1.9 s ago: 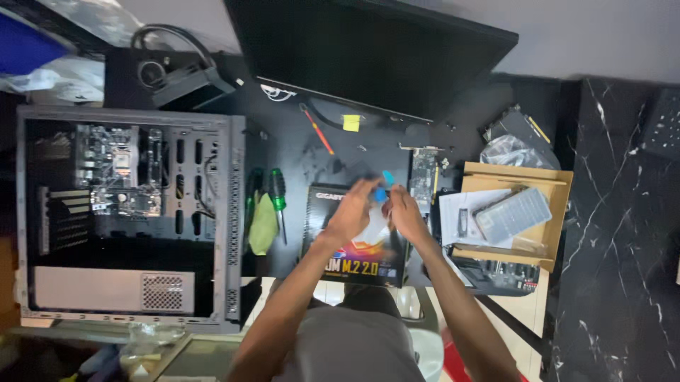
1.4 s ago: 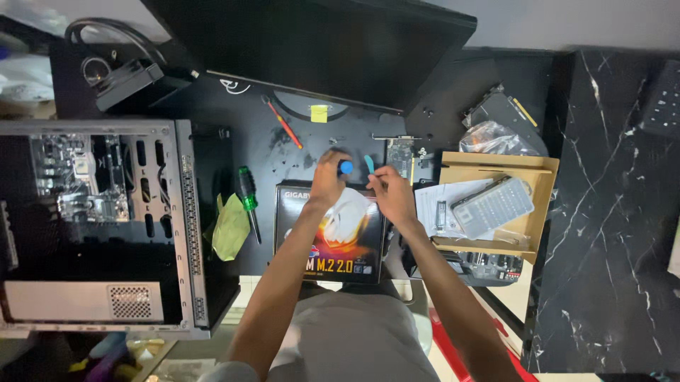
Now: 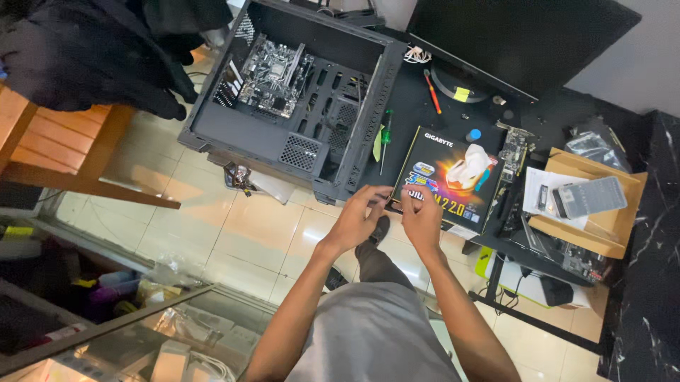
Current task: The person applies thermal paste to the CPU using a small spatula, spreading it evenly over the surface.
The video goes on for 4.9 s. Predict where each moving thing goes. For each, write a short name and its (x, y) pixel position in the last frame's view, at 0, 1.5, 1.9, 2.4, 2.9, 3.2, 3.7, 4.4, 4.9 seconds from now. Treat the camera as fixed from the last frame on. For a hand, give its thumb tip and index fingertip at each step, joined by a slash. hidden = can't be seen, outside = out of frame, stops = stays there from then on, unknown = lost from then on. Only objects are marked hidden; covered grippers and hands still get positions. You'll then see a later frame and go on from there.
liquid CPU cooler with white fan and hoses: (353, 13) (353, 13) (353, 13) (353, 13) (353, 13) (353, 13) (353, 13) (344, 22) (341, 25)
left hand: (381, 206)/(393, 192) (315, 114)/(324, 106) (247, 81)/(267, 67) unknown
right hand: (404, 198)/(403, 193) (342, 116)/(335, 116) (288, 100)/(302, 86) (279, 96)/(292, 88) (309, 93)/(321, 88) (332, 75)/(340, 69) (332, 7)/outside (352, 3)/(369, 9) outside

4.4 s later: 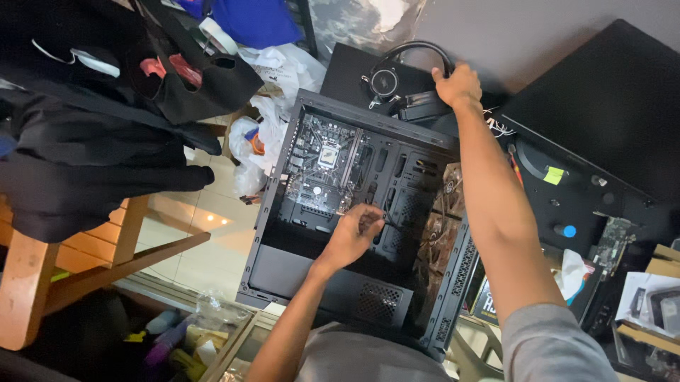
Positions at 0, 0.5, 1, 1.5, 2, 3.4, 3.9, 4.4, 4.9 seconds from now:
liquid CPU cooler with white fan and hoses: (414, 91) (410, 93) (415, 81) (422, 62) (412, 75) (412, 94) (417, 109) stops
open black PC case with motherboard: (361, 223) (361, 223) (361, 223) (361, 223) (361, 223) (361, 223) (361, 223) (373, 223) (374, 228)
left hand: (382, 228)/(382, 220) (379, 232)/(380, 226) (382, 234)/(382, 227) (375, 244)/(378, 236) (365, 253)/(368, 246) (387, 233)/(387, 230) (358, 228)/(359, 221) (304, 175)/(283, 155) (292, 163)/(283, 161)
right hand: (429, 71)/(450, 74) (434, 58)/(445, 60) (437, 50)/(443, 68) (462, 17)/(471, 27) (451, 29)/(449, 34) (424, 89)/(437, 80) (454, 143)/(464, 131) (407, 219)/(413, 208) (459, 207)/(515, 196)

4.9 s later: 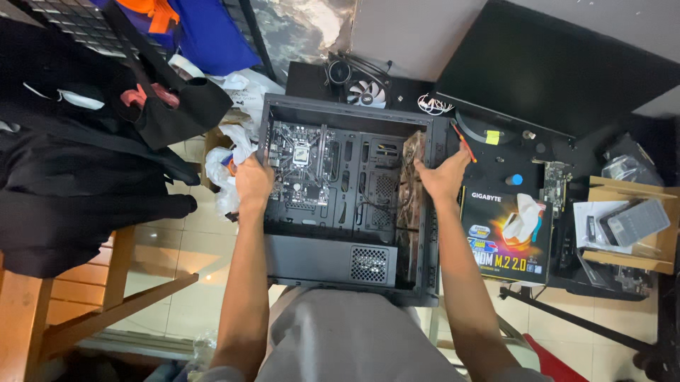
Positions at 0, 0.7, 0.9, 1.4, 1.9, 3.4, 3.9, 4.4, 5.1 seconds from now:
open black PC case with motherboard: (351, 197) (351, 198) (354, 189) (372, 159) (378, 148) (373, 179) (375, 173) (387, 177) (392, 172)
left hand: (268, 156)/(260, 157) (256, 165)/(249, 160) (251, 165)/(245, 153) (255, 147)/(244, 127) (254, 144)/(246, 126) (254, 190)/(239, 173) (161, 149)/(178, 101) (456, 70)/(404, 113) (419, 110)/(388, 136)
right hand: (417, 165)/(459, 146) (420, 167)/(450, 156) (430, 157)/(467, 144) (468, 132)/(513, 111) (473, 130)/(525, 110) (394, 125)/(419, 93) (381, 117)/(418, 85) (391, 160)/(421, 115) (407, 88)/(413, 91)

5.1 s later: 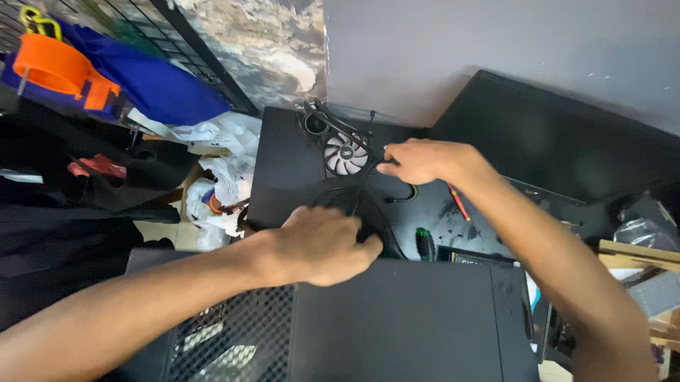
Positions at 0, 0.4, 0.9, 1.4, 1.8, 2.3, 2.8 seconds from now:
bundle of black sleeved power cables: (391, 195) (357, 201) (354, 203) (361, 195) (339, 197) (341, 165) (342, 175)
left hand: (376, 245)/(348, 250) (331, 252)/(315, 259) (315, 238)/(309, 238) (330, 231)/(321, 216) (350, 211)/(347, 212) (322, 180)/(332, 187) (315, 171)/(320, 190)
right hand: (380, 174)/(391, 166) (373, 198)/(374, 178) (375, 179)/(371, 166) (387, 183)/(392, 180) (340, 183)/(339, 176) (347, 171)/(355, 188) (348, 201)/(336, 191)

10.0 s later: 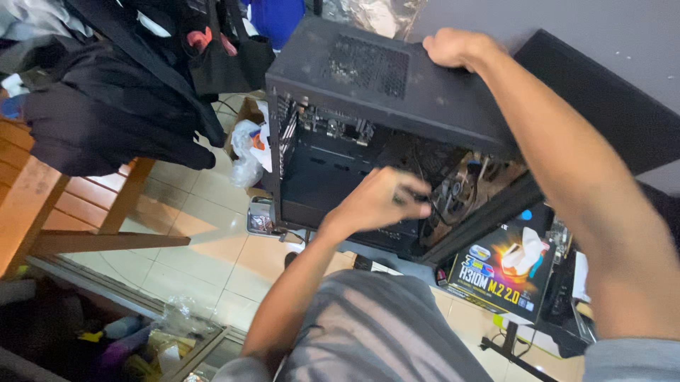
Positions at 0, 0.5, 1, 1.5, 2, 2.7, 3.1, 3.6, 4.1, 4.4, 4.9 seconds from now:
open black PC case with motherboard: (393, 138) (402, 183) (393, 230) (364, 207) stops
bundle of black sleeved power cables: hidden (396, 80) (399, 73) (392, 91) (385, 125) (393, 108) (405, 70) (390, 86) (397, 86) (405, 114) (394, 79)
left hand: (431, 208)/(429, 188) (343, 243)/(372, 107) (348, 275)/(369, 127) (374, 101)/(377, 87) (325, 157)/(322, 152) (297, 77)/(281, 74) (351, 91)/(364, 99) (371, 96)/(356, 40) (306, 167)/(309, 153) (314, 125)/(319, 118) (389, 95)/(394, 100)
right hand: (425, 45)/(446, 62) (410, 85)/(423, 104) (411, 84)/(429, 99) (403, 111)/(404, 105) (392, 145)/(389, 132) (395, 114)/(407, 122) (400, 60)/(398, 78) (381, 89)/(370, 89) (387, 86)/(391, 102) (390, 119)/(411, 117) (379, 69)/(382, 71)

